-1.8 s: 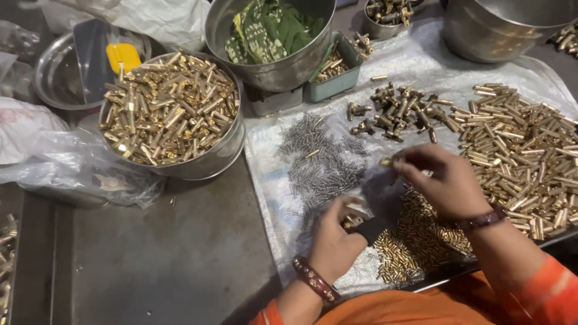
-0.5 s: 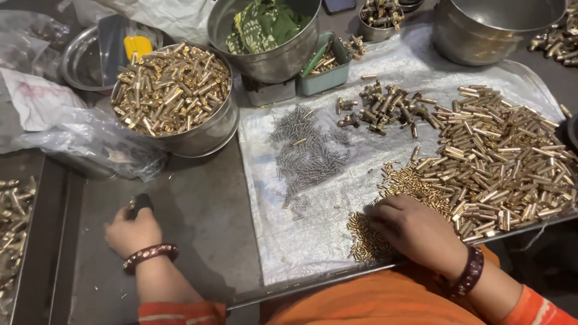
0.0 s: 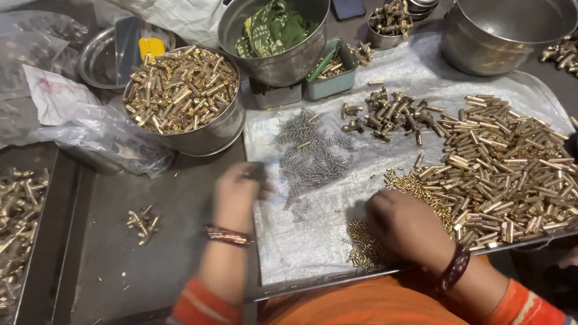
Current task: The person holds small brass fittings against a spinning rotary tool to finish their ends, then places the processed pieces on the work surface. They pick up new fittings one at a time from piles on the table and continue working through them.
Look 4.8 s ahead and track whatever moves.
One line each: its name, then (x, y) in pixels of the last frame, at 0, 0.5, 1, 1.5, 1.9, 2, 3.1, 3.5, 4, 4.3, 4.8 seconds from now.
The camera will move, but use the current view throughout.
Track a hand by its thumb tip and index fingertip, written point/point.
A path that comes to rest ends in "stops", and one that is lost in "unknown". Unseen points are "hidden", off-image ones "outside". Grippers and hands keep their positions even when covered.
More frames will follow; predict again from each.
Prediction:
flanged brass fitting: hidden (352, 218) (358, 221) (351, 217) (292, 247) (310, 251) (354, 209) (356, 212) stops
left hand: (254, 186)/(262, 165) (359, 227)/(359, 208) (360, 235)/(367, 212) (356, 231)/(360, 222) (292, 258)/(295, 250) (306, 260)/(305, 255) (351, 223)/(363, 206) (353, 226)/(363, 211) (356, 225)/(365, 208) (354, 226)/(364, 213) (357, 230)/(363, 223)
right hand: (368, 222)/(369, 210) (368, 225)/(364, 214) (371, 221)/(368, 214) (366, 227)/(356, 213) (431, 187)/(431, 167) (426, 184)/(424, 173) (380, 207)/(375, 189) (371, 195)/(373, 197) (378, 215)/(370, 203) (386, 192)/(380, 181) (371, 203)/(365, 193)

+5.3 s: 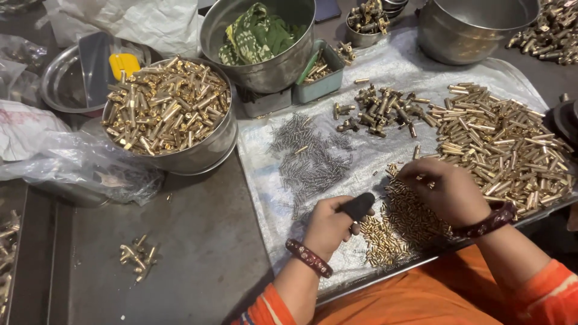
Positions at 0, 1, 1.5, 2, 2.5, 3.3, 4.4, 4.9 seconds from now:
flanged brass fitting: (361, 215) (344, 207) hidden hidden hidden hidden hidden hidden
flanged brass fitting: hidden hidden hidden (411, 108) (372, 170) (362, 206) (362, 211) (367, 215)
left hand: (361, 202)/(370, 211) (336, 187)/(345, 206) (349, 200)/(357, 210) (350, 198)/(353, 219) (360, 220)/(357, 194) (367, 223)/(372, 199) (364, 226)/(370, 208) (373, 225)/(378, 223)
right hand: (409, 185)/(401, 173) (361, 213)/(355, 203) (369, 223)/(366, 210) (408, 111)/(412, 102) (387, 162)/(383, 140) (375, 207)/(372, 198) (378, 196)/(369, 189) (382, 207)/(374, 198)

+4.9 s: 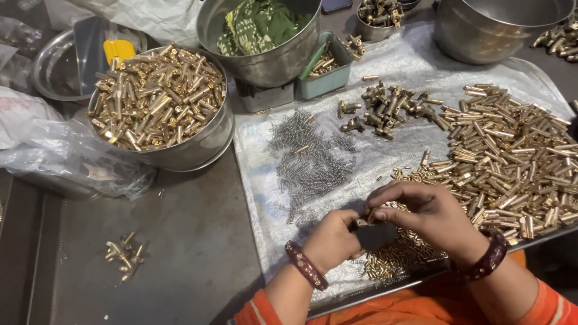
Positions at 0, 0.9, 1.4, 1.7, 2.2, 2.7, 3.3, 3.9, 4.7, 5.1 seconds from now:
flanged brass fitting: (365, 221) (346, 218) (341, 224) hidden hidden hidden hidden hidden hidden hidden
heap of dark flanged brass fittings: (389, 109) (389, 109) (389, 109) (389, 109) (380, 116) (347, 151) (342, 152) stops
flanged brass fitting: hidden hidden hidden hidden hidden hidden (366, 186) (335, 190) (352, 206) (357, 217)
left hand: (371, 232)/(377, 229) (341, 193)/(356, 218) (339, 197)/(353, 212) (350, 197)/(360, 219) (362, 207)/(373, 233) (350, 200)/(361, 208) (350, 213)/(354, 199) (346, 196)/(349, 185) (358, 218)/(363, 205) (369, 228)/(377, 217)
right hand: (381, 215)/(373, 204) (379, 209)/(376, 199) (356, 222)/(355, 210) (368, 213)/(367, 200) (388, 94)/(395, 81) (373, 154)/(364, 139) (386, 196)/(384, 179) (362, 267)/(357, 253) (382, 216)/(375, 195) (374, 220)/(372, 211)

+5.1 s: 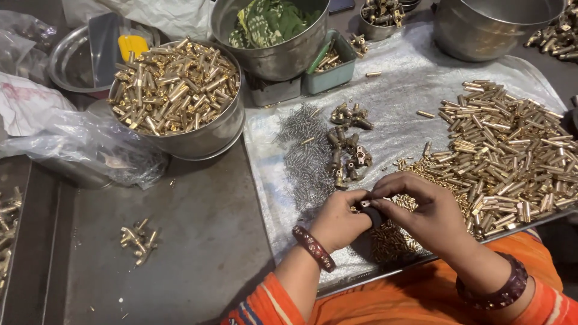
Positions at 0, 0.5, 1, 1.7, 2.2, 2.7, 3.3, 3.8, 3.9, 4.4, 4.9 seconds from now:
flanged brass fitting: (363, 204) (361, 195) (367, 199) (367, 218) (358, 201) (354, 202) (351, 200) (353, 205) (352, 205) hidden hidden
left hand: (374, 216)/(381, 206) (376, 201)/(375, 192) (370, 215)/(380, 202) (377, 202)/(381, 212) (362, 181)/(368, 199) (359, 179)/(367, 199) (346, 178)/(361, 193) (349, 185)/(358, 192) (349, 188)/(358, 196) (316, 162)/(331, 170) (176, 190)/(160, 184)
right hand: (381, 205)/(379, 197) (426, 151)/(438, 147) (386, 192)/(377, 184) (385, 214)/(373, 201) (407, 196)/(401, 186) (395, 193)/(399, 182) (366, 202)/(366, 189) (366, 206)/(368, 193) (366, 209)/(368, 196) (362, 183)/(358, 152) (373, 175)/(370, 159)

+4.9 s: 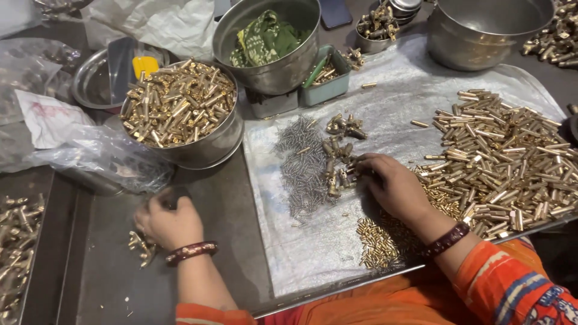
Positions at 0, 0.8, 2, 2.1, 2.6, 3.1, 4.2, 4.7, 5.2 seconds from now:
flanged brass fitting: (356, 169) (354, 186) (329, 183) (325, 179) (324, 179) (337, 186) (341, 189) stops
left hand: (181, 200)/(167, 194) (357, 211)/(348, 181) (337, 194)/(338, 181) (332, 192)/(332, 179) (330, 194)/(330, 178) (341, 201)/(337, 183) (344, 206)/(342, 184) (344, 205)/(341, 183) (344, 207)/(344, 188)
right hand: (365, 181)/(362, 166) (365, 184)/(368, 170) (340, 211)/(332, 188) (337, 219)/(326, 195) (350, 205)/(343, 189) (357, 189)/(353, 177) stops

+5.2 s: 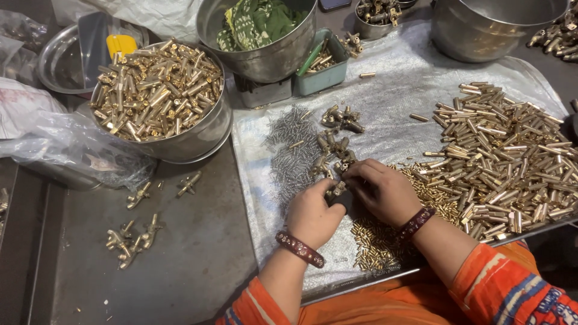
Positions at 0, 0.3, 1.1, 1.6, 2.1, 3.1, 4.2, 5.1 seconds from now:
flanged brass fitting: (337, 189) (338, 187) (340, 189) (340, 190) (331, 182) (335, 185) (345, 197) (343, 185)
left hand: (337, 206)/(338, 185) (338, 206)/(337, 185) (340, 206)/(339, 187) (341, 207)/(340, 188) (333, 200)/(331, 175) (336, 199)/(335, 179) (352, 212)/(358, 201) (350, 197)/(352, 182)
right hand: (351, 184)/(347, 175) (352, 183)/(349, 173) (353, 184)/(350, 174) (353, 184)/(349, 174) (355, 183)/(351, 174) (362, 176)/(360, 165) (357, 193)/(358, 187) (431, 172)/(430, 159)

